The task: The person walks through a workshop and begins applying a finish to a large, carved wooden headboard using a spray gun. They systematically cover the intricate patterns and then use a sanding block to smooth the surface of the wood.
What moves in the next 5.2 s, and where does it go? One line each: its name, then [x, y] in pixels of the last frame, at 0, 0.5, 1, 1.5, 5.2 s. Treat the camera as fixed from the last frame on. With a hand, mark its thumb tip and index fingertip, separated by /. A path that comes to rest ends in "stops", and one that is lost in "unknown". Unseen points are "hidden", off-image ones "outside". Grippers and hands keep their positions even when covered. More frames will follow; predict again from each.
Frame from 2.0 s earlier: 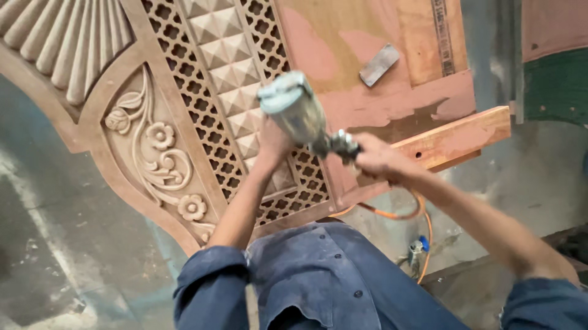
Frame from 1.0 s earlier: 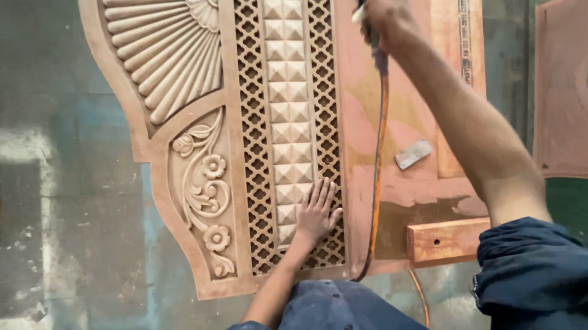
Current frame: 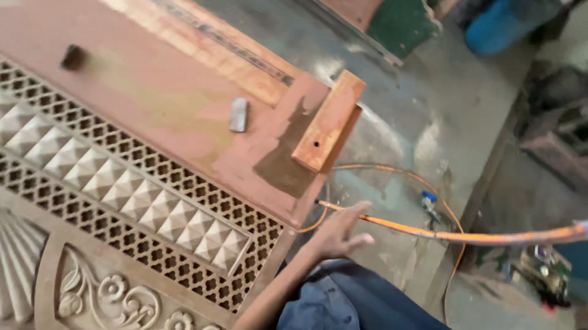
metal spray gun with cup: [386, 139] [569, 247] [280, 210] [165, 222] [174, 164]
orange air hose: [441, 236] [435, 266] outside outside [409, 7]
left hand: [362, 240]/[360, 207] [348, 249]/[339, 244] outside outside [339, 28]/[330, 42]
right hand: [542, 138]/[536, 105] [537, 177]/[525, 157] [294, 218]/[290, 225] [176, 223]/[179, 230] unknown

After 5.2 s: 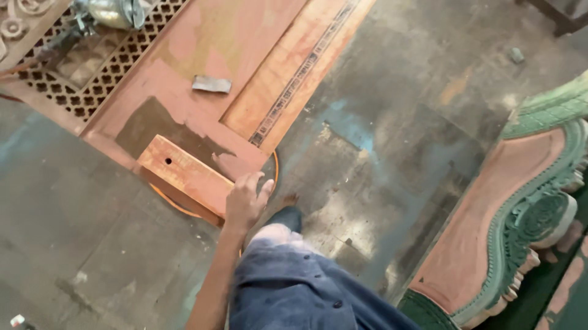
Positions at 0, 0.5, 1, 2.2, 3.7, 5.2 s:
small gray sanding pad: [211, 84] [215, 86] [202, 86] [210, 145] [163, 128] [240, 172]
left hand: [270, 183]/[262, 175] [233, 94]/[213, 93] [231, 86]/[207, 88] [240, 135]/[219, 143] [202, 120]/[174, 128] [267, 151]/[243, 161]

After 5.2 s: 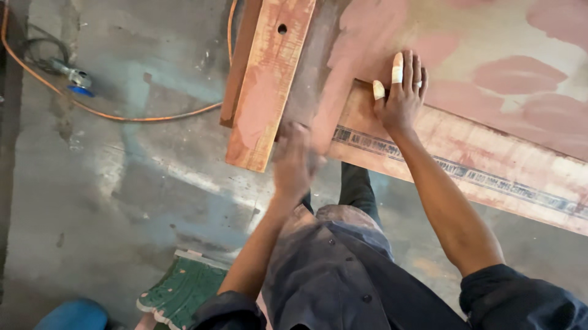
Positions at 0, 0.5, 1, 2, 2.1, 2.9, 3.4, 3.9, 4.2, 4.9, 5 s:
small gray sanding pad: [294, 130] [310, 134] [298, 135] [306, 115] [315, 82] hidden hidden hidden hidden hidden hidden
left hand: [330, 157]/[309, 129] [311, 161]/[306, 133] [303, 156]/[300, 133] [338, 143]/[313, 106] [345, 127]/[321, 89] [359, 116]/[347, 79] [359, 124]/[352, 87] [368, 97]/[362, 63] outside [348, 123]/[337, 90] [336, 145]/[321, 115]

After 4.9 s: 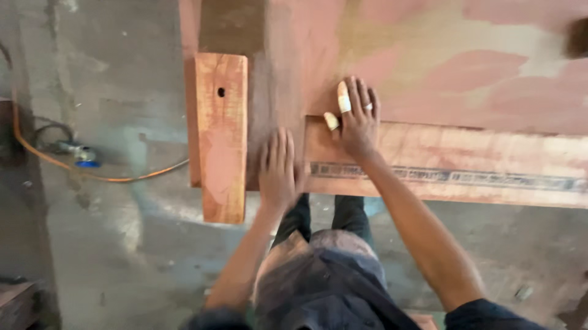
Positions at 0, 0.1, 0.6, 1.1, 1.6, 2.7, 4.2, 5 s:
left hand: [305, 160]/[286, 132] [300, 182]/[279, 157] [286, 194]/[281, 171] [300, 205]/[294, 182] [307, 188]/[292, 167] [228, 143]/[199, 118] [251, 100]/[226, 62] [242, 195]/[227, 166]
right hand: [326, 111]/[342, 81] [326, 111]/[342, 81] [325, 112]/[341, 83] [325, 114]/[341, 85] [325, 112]/[341, 84] [324, 113]/[339, 85] [272, 152]/[304, 136] [272, 150]/[304, 134]

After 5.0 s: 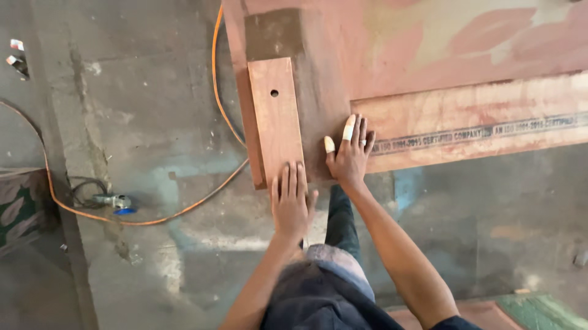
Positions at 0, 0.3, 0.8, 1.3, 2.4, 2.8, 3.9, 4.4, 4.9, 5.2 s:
left hand: [314, 179]/[297, 153] [310, 110]/[289, 85] [316, 138]/[295, 114] [300, 190]/[283, 169] [266, 180]/[258, 165] [252, 99]/[249, 80] [254, 163]/[248, 143] [274, 216]/[267, 193] [275, 257]/[271, 242] [273, 214]/[267, 199]
right hand: [326, 138]/[354, 116] [327, 142]/[354, 120] [327, 140]/[355, 119] [331, 138]/[357, 119] [326, 138]/[354, 116] [328, 140]/[356, 119] [326, 136]/[351, 114] [297, 145]/[312, 126] [297, 143]/[311, 125] [293, 142]/[308, 124]

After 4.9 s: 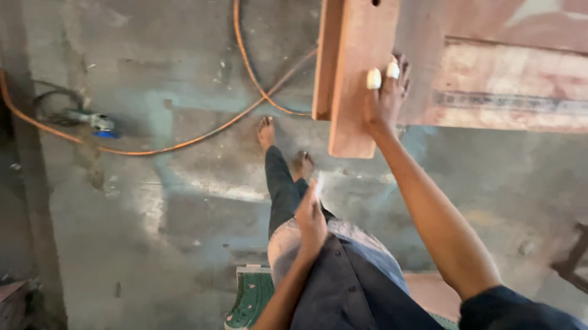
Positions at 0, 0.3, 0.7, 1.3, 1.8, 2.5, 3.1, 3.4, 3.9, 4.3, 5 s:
left hand: [318, 197]/[317, 180] [329, 149]/[326, 130] [311, 163]/[309, 140] [323, 119]/[328, 88] [315, 152]/[320, 122] [324, 144]/[316, 98] [344, 82]/[330, 45] [350, 35]/outside [346, 66]/[337, 25] [353, 64]/[333, 26] [345, 36]/outside
right hand: [375, 71]/[395, 53] [372, 68]/[391, 52] [372, 69]/[391, 52] [371, 73]/[392, 55] [369, 71]/[390, 53] [368, 70]/[391, 51] [367, 74]/[389, 57] [367, 72]/[391, 53] [369, 74]/[394, 54] [367, 72]/[393, 53] [371, 60]/[397, 40]

